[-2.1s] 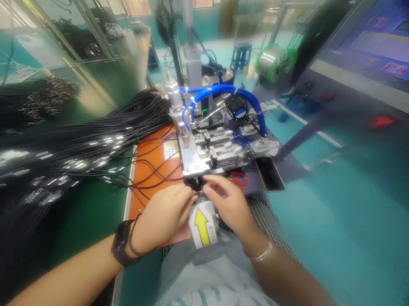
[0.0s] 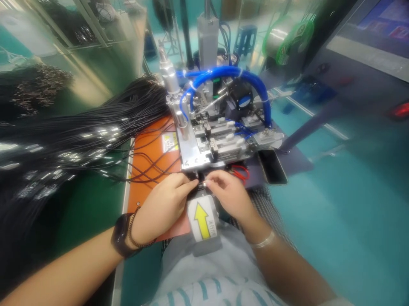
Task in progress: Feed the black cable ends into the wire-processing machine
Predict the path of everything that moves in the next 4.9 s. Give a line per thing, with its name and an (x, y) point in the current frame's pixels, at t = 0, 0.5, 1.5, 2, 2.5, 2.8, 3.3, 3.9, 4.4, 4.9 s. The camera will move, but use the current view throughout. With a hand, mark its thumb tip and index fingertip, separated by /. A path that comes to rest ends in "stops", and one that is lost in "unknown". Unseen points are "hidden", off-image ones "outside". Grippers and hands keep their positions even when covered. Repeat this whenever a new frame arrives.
left hand: (188, 188)/(199, 182) (189, 189)/(204, 183) (193, 193)/(203, 185) stops
right hand: (207, 181)/(204, 180) (209, 183)/(209, 187) (210, 182)/(209, 183) stops

